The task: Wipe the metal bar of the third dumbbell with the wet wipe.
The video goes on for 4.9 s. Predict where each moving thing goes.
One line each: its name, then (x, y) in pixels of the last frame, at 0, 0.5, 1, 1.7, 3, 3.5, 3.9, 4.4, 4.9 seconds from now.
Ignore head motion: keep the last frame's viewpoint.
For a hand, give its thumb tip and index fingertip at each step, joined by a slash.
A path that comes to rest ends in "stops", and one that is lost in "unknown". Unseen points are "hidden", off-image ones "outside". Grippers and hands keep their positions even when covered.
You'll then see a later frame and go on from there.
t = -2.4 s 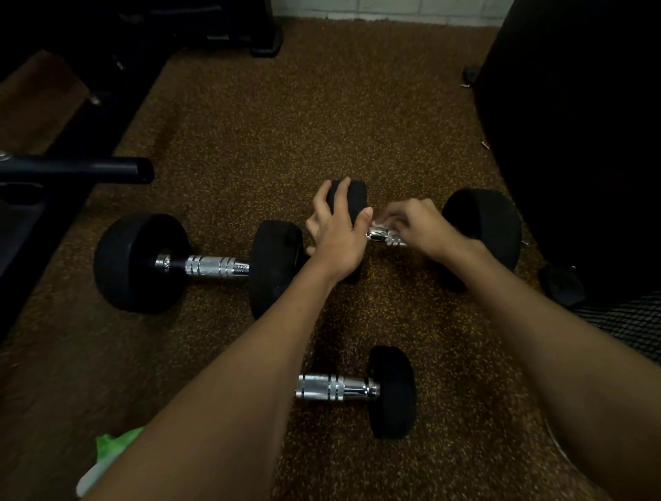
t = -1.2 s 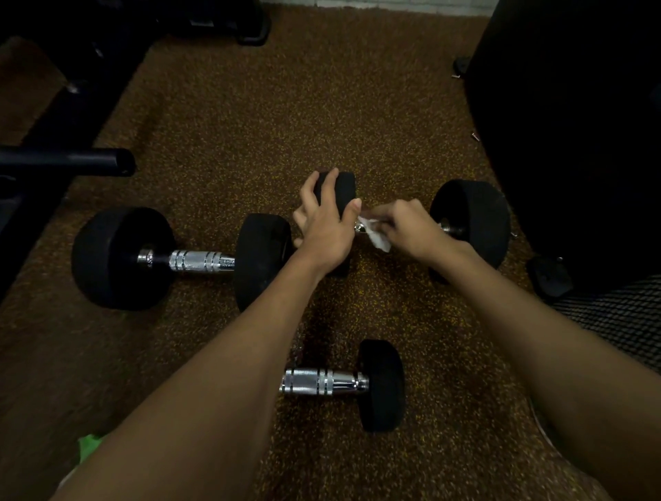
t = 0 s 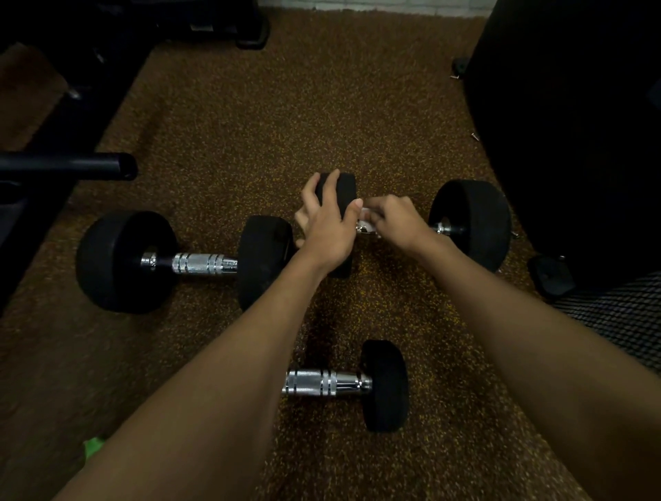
white wet wipe: (366, 220) (364, 231) (363, 229) (362, 234) (369, 231) (360, 241) (368, 242) (366, 232) (376, 217)
right hand: (362, 212)/(364, 221) (381, 248)/(357, 223) (368, 220)/(364, 223) (360, 224)/(360, 225) (387, 259)/(377, 245) (365, 228)/(363, 227) (354, 206)/(368, 213) (365, 236)/(357, 218) (383, 222)/(372, 225)

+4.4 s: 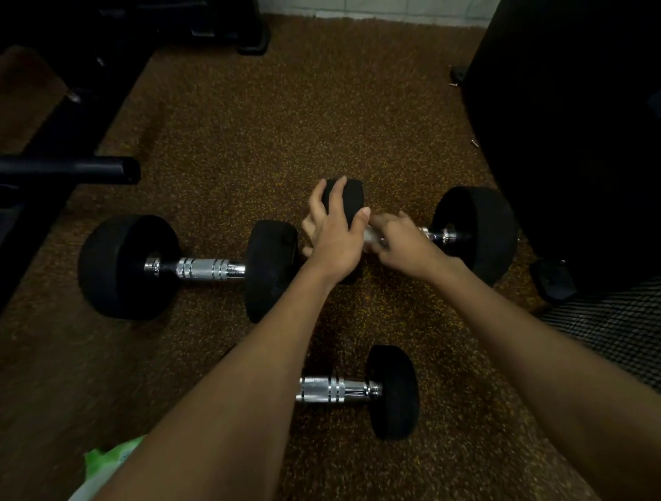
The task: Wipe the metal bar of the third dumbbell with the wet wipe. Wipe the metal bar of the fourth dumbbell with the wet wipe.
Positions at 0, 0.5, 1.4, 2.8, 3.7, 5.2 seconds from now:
white wet wipe: (371, 237) (382, 222) (425, 188) (429, 222) (426, 232) hidden
left hand: (365, 205)/(346, 175) (367, 207)/(347, 177) (438, 164)/(431, 178) (427, 217)/(433, 219) (418, 231)/(433, 221) (428, 238)/(452, 212)
right hand: (371, 241)/(362, 223) (389, 226)/(378, 229) (424, 202)/(421, 181) (464, 204)/(481, 182) stops

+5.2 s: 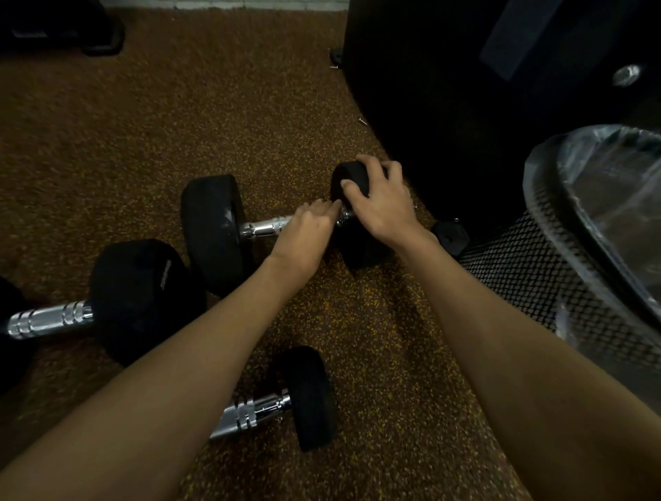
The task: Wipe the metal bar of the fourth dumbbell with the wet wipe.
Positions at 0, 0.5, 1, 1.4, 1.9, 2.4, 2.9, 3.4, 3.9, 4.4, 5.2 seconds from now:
white wet wipe: hidden (330, 262) (332, 237) (332, 240) (327, 241) (311, 206) (331, 216) (332, 220) (333, 224) (338, 225) (298, 202)
left hand: (321, 223)/(340, 192) (312, 271)/(334, 244) (327, 235)/(336, 214) (331, 242)/(333, 223) (326, 249)/(335, 227) (309, 207)/(317, 193) (316, 221)/(333, 211) (312, 226)/(334, 194) (308, 234)/(340, 201) (317, 231)/(343, 193) (282, 252)/(298, 231)

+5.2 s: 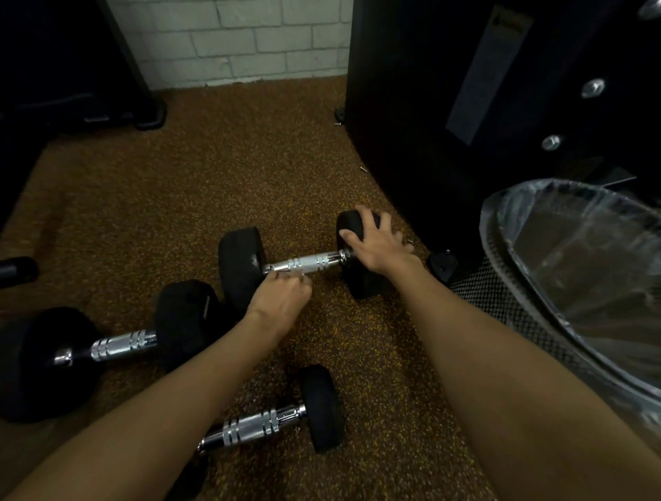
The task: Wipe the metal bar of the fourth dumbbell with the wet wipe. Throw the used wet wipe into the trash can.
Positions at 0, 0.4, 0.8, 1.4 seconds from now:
white wet wipe: (307, 247) (284, 237) (371, 152) (575, 271)
left hand: (296, 286)/(309, 269) (288, 230)/(286, 237) (383, 133)/(384, 135) (568, 247)/(581, 238)
right hand: (342, 229)/(358, 206) (354, 227)/(366, 204) (398, 127)/(385, 123) (608, 265)/(593, 262)

